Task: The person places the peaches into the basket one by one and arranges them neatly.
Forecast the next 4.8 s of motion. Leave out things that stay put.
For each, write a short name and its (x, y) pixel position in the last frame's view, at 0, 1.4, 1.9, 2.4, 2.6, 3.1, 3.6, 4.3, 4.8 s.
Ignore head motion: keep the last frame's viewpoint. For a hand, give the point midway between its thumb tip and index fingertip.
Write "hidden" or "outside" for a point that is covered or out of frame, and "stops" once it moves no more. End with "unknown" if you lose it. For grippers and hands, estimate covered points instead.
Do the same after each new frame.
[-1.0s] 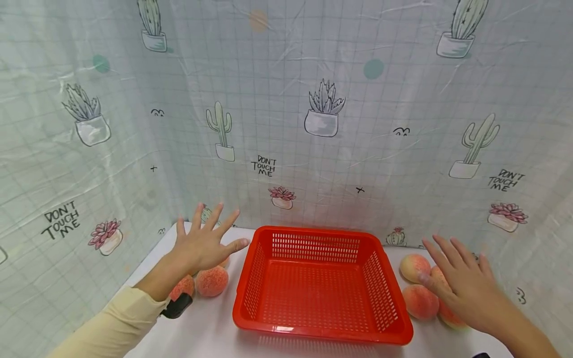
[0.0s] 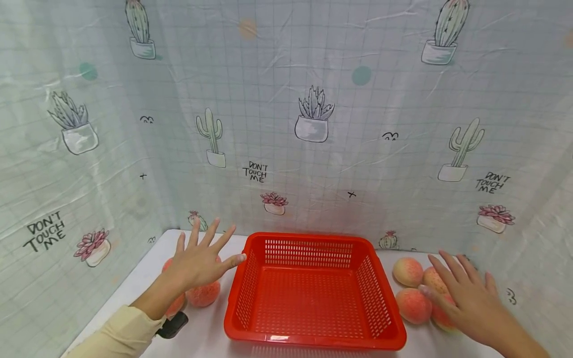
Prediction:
pink-orange peach: (446, 316) (446, 316) (446, 316) (446, 316) (446, 316) (450, 312) (454, 314) (460, 311) (454, 306)
left hand: (237, 241) (243, 253) (243, 257) (244, 268) stops
right hand: (426, 272) (448, 291) (449, 299) (449, 311) (449, 309) (447, 311) (451, 310) (458, 306) (455, 300)

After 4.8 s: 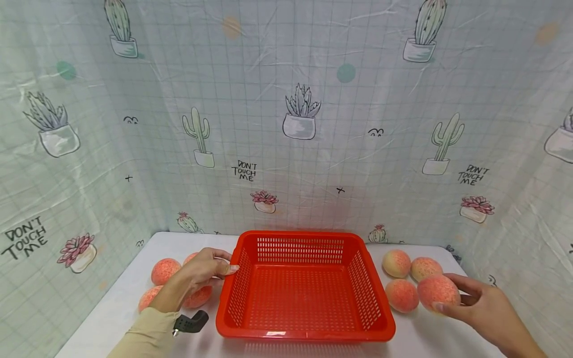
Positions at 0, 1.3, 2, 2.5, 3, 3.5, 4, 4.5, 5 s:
pink-orange peach: (439, 294) (414, 281) (396, 276) (388, 274) (381, 268) (369, 266) (355, 266) (348, 266) (344, 264)
right hand: (440, 289) (412, 275) (394, 270) (385, 268) (378, 264) (366, 261) (351, 261) (344, 263) (339, 261)

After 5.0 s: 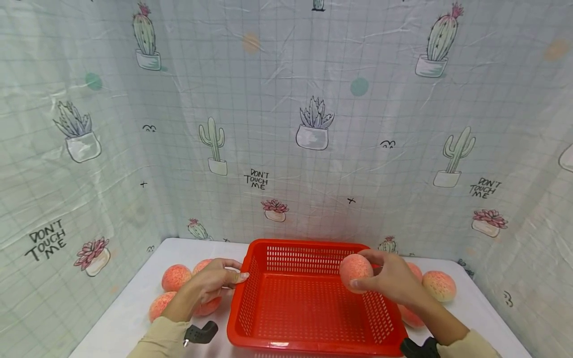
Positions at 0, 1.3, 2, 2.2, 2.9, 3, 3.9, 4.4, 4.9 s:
pink-orange peach: (356, 273) (329, 268) (314, 268) (310, 269) (298, 269) (296, 269) (281, 272) (278, 271) (274, 273)
right hand: (351, 270) (322, 266) (308, 267) (304, 268) (292, 269) (289, 268) (275, 270) (271, 269) (269, 272)

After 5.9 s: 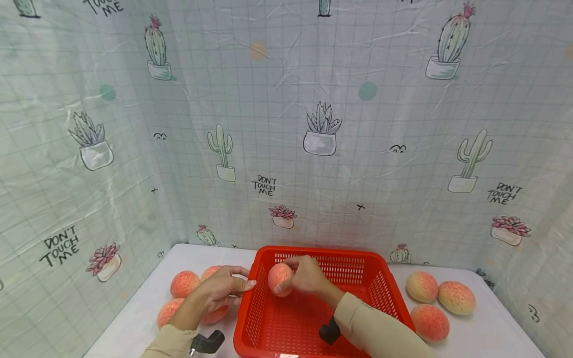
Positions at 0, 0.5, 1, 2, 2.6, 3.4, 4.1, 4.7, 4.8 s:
right hand: (274, 278) (275, 282) (275, 284) (286, 272) (319, 259) (362, 260) (397, 271) (426, 289) (430, 294)

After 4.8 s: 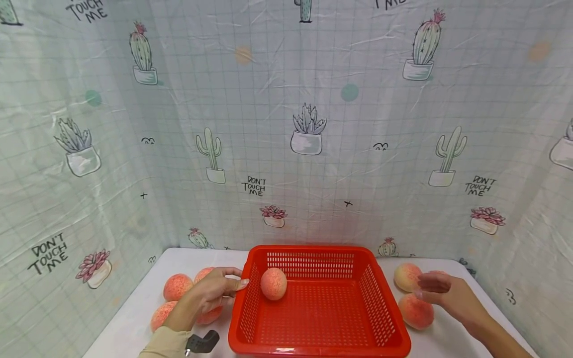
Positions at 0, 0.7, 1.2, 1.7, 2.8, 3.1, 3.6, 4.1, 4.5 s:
pink and yellow peach: (416, 311) (416, 310) (416, 311) (422, 310) (418, 296) (413, 292) (401, 288) (388, 283) (378, 278)
right hand: (415, 284) (416, 305) (416, 309) (421, 307) (420, 291) (414, 287) (405, 282) (390, 279) (379, 274)

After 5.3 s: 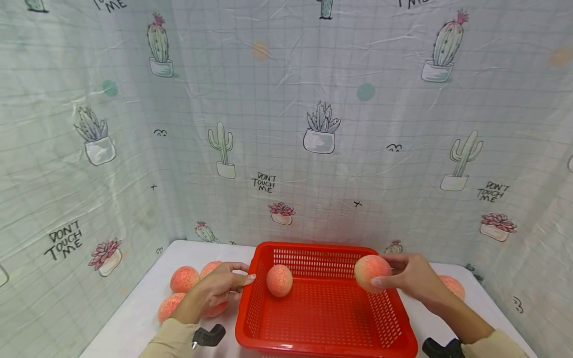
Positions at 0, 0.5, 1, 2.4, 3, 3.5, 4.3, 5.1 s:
pink and yellow peach: (372, 273) (366, 271) (358, 269) (341, 268) (334, 267) (329, 268) (322, 268) (315, 270)
right hand: (373, 270) (364, 267) (354, 265) (337, 266) (331, 266) (325, 265) (316, 265) (310, 268)

